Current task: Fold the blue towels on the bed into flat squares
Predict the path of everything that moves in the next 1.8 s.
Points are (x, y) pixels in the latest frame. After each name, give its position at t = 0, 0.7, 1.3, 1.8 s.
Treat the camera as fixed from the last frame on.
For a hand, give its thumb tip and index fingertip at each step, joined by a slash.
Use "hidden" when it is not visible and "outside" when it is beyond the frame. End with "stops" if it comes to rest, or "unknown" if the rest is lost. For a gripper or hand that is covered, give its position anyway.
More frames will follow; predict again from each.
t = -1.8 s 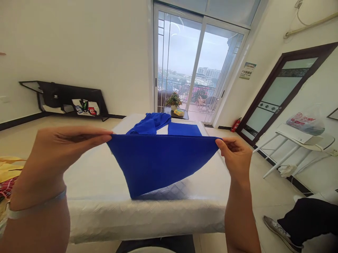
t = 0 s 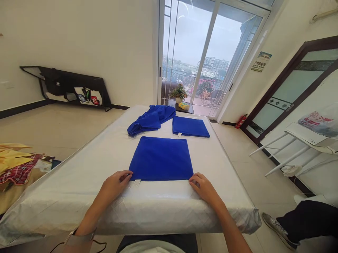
blue towel: (162, 157) (162, 156) (171, 171) (180, 140)
left hand: (132, 175)/(133, 175) (126, 171)/(127, 167) (132, 130)/(132, 126) (140, 137)/(140, 133)
right hand: (192, 182)/(189, 181) (197, 176)/(194, 175) (224, 151)/(224, 149) (217, 152)/(216, 150)

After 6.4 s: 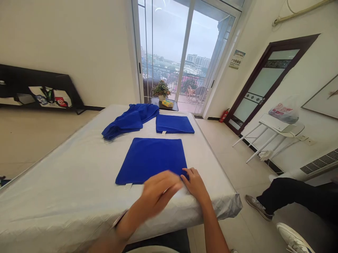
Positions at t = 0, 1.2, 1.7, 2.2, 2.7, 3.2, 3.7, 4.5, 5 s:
left hand: (180, 179)/(184, 177) (139, 183)/(138, 168) (158, 181)/(161, 183) (172, 179)/(172, 175) (172, 167)/(171, 156) (139, 170)/(133, 157) (158, 160)/(155, 158) (145, 156)/(139, 147) (142, 157)/(134, 149)
right hand: (183, 175)/(182, 169) (179, 165)/(178, 158) (176, 159)/(177, 152) (176, 159)/(178, 152) (176, 159)/(178, 152) (175, 156)/(177, 150) (174, 152)/(177, 146) (174, 152)/(177, 146) (174, 143)/(177, 138)

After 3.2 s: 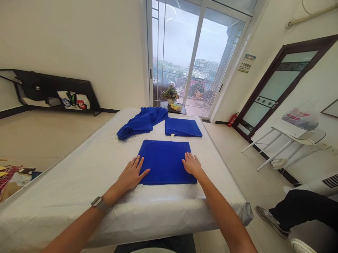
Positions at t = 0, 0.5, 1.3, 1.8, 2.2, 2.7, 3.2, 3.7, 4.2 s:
left hand: (148, 171)/(143, 158) (166, 162)/(163, 160) (155, 158)/(149, 149) (151, 158)/(144, 150) (152, 158)/(143, 150) (182, 148)/(180, 144) (153, 146)/(148, 140) (153, 146)/(147, 140) (152, 145)/(145, 138)
right hand: (182, 159)/(185, 153) (182, 154)/(185, 149) (182, 154)/(185, 149) (181, 146)/(184, 142) stops

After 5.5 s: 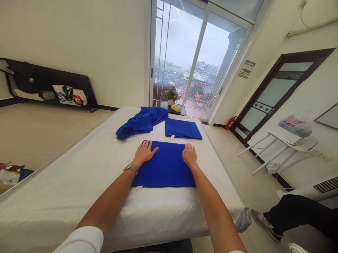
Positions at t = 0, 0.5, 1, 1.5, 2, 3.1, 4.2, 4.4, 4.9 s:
left hand: (158, 148)/(151, 142) (158, 147)/(151, 140) (187, 160)/(185, 152) (157, 160)/(153, 150) (156, 160)/(150, 150) (154, 181)/(153, 165) (157, 194)/(161, 177) (153, 199)/(157, 181) (163, 203)/(167, 184)
right hand: (184, 149)/(186, 144) (183, 155)/(186, 150) (183, 156)/(185, 150) (183, 155)/(185, 150) (184, 166)/(187, 158) (185, 168)/(187, 160) (185, 178)/(187, 169) (185, 178)/(187, 169) (184, 169)/(186, 161)

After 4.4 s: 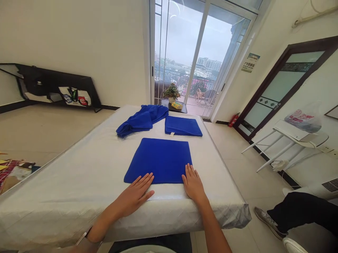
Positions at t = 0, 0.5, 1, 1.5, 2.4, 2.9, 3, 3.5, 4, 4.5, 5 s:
left hand: (151, 194)/(155, 177) (159, 198)/(164, 180) (171, 167)/(172, 156) (147, 171)/(144, 157) (186, 160)/(184, 151) (153, 154)/(148, 146) (150, 155)/(145, 146) (150, 155)/(145, 147) (153, 153)/(147, 145) (188, 145)/(189, 144) (162, 145)/(159, 140)
right hand: (183, 175)/(186, 165) (182, 166)/(184, 158) (181, 163)/(184, 156) (181, 163)/(184, 156) (183, 156)/(184, 150) (182, 155)/(184, 149) (182, 155)/(185, 149) (181, 146)/(184, 142) (181, 147)/(185, 142) (182, 150)/(184, 142) unknown

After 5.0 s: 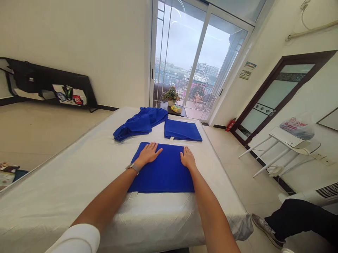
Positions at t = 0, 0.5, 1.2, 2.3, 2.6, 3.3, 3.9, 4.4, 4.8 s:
left hand: (162, 150)/(158, 144) (154, 150)/(149, 143) (154, 150)/(148, 143) (175, 152)/(176, 148) (155, 149)/(154, 143) (155, 148)/(151, 142) (185, 160)/(184, 152) (152, 160)/(149, 150) (151, 160)/(148, 151)

